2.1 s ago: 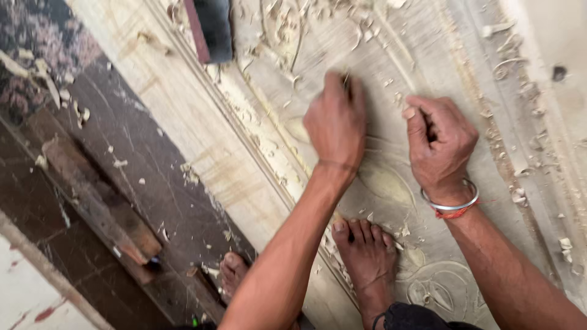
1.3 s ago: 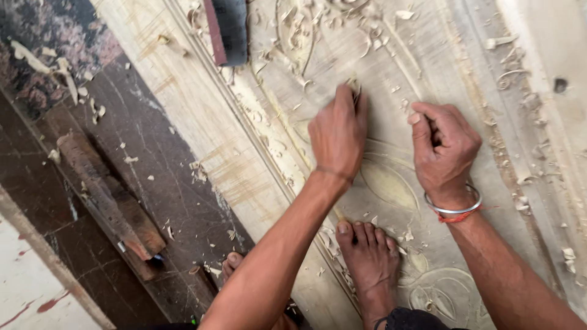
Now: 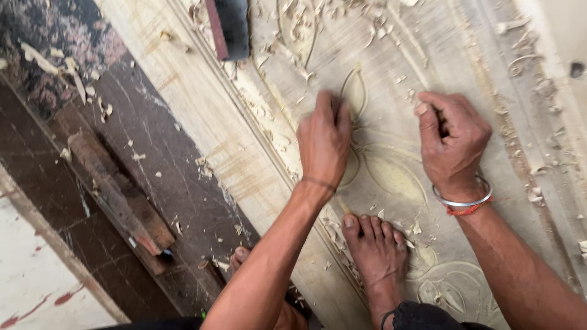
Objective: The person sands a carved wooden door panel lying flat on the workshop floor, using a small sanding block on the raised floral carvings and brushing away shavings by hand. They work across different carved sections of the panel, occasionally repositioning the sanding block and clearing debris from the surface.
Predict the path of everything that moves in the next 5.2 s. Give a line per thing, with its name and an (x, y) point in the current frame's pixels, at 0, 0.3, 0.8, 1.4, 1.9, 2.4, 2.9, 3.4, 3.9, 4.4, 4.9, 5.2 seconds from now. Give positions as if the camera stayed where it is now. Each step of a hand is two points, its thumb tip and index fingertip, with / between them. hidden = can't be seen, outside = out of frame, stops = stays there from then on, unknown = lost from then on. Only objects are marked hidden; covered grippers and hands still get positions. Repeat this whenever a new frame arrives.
small folded maroon sandpaper piece: (336, 105) (336, 103) (333, 107) (320, 98) (333, 112) (324, 104) (343, 106) (347, 118) (326, 109) (330, 98) (330, 93) (339, 93)
left hand: (344, 100)/(336, 101) (344, 98)/(338, 96) (341, 104)/(343, 103) (334, 94)/(326, 80) (345, 102)/(326, 102) (323, 98)/(327, 102) (344, 103)/(356, 100) (351, 110)/(353, 113) (335, 102)/(333, 101) (343, 94)/(332, 95) (342, 86)/(330, 95) (347, 86)/(336, 93)

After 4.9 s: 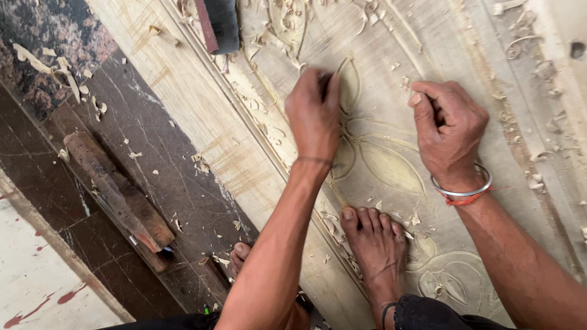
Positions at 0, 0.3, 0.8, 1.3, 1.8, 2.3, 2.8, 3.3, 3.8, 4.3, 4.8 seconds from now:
small folded maroon sandpaper piece: (325, 84) (334, 84) (345, 67) (338, 73) (332, 96) (337, 94) (350, 89) (305, 97) (326, 115) (320, 107) hidden
left hand: (336, 77)/(325, 86) (342, 76)/(331, 84) (345, 67)/(334, 69) (342, 74)/(332, 77) (339, 90)/(331, 94) (345, 93)/(337, 96) (355, 78)/(348, 77) (316, 94)/(304, 88) (319, 109)/(319, 107) (322, 114)/(327, 108) (327, 124)/(330, 114)

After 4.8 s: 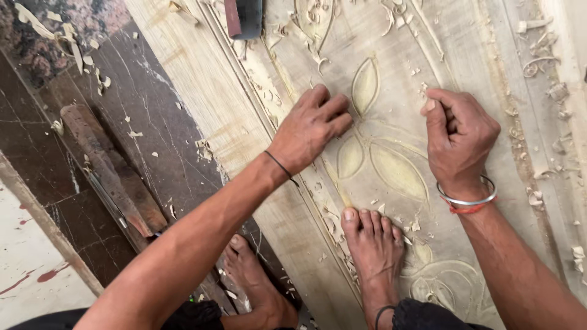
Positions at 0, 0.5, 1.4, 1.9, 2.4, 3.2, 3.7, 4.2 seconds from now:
left hand: (335, 123)/(340, 114) (331, 122)/(335, 116) (336, 121)/(338, 112) (326, 109)/(331, 99) (318, 99)/(322, 94) (333, 99)/(337, 92) (343, 101)/(350, 92) (328, 97)/(326, 94)

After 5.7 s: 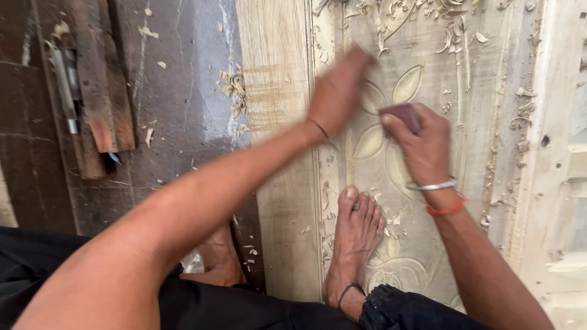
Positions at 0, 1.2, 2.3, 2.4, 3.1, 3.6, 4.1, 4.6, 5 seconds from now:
small folded maroon sandpaper piece: (402, 119) (374, 100) (385, 119) (384, 115) (387, 116) (382, 116) (393, 120) (389, 120) (416, 106)
left hand: (360, 77)/(373, 62) (315, 45)/(322, 36) (315, 47)/(320, 38) (315, 49)/(319, 40) (312, 46)/(316, 40) (313, 45)/(317, 40) (310, 46)/(313, 40) (306, 45)/(312, 41) (303, 47)/(310, 42)
right hand: (385, 118)/(387, 115) (365, 98)/(377, 105) (374, 114)/(381, 114) (377, 113)/(383, 113) (373, 115)/(383, 118) (374, 117)/(385, 118) (383, 122)/(393, 123) (383, 124)/(393, 122) (409, 112)/(412, 107)

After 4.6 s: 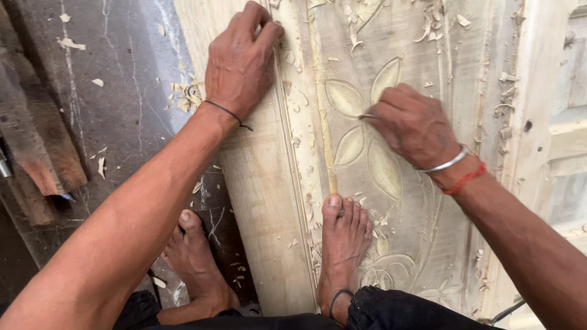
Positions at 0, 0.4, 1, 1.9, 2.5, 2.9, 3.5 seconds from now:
small folded maroon sandpaper piece: (370, 116) (396, 99) (390, 120) (395, 129) (470, 177) (464, 176) (499, 164)
left hand: (270, 39)/(275, 34) (267, 42)/(274, 35) (257, 41)/(265, 36) (252, 42)/(265, 36) (236, 94)/(266, 79) (276, 185)/(301, 165) (391, 242)/(388, 219)
right hand: (363, 121)/(373, 118) (389, 106)/(392, 101) (383, 118)/(383, 115) (390, 131)/(395, 129) (465, 166)/(468, 165) (465, 165)/(469, 162) (496, 153)/(507, 145)

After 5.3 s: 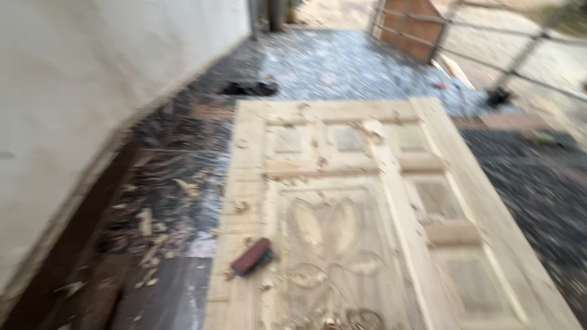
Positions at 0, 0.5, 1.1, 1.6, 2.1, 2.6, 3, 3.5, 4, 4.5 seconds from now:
small folded maroon sandpaper piece: hidden hidden outside outside outside outside (373, 329) outside outside outside
clump of curled wood shavings: (358, 320) (359, 324) (338, 240) (340, 233) stops
left hand: (322, 323)/(330, 308) outside (331, 274)/(332, 255) (339, 269)/(342, 255) (338, 272)/(340, 258) (337, 275)/(339, 258) (338, 275)/(340, 256) (338, 276)/(342, 257) stops

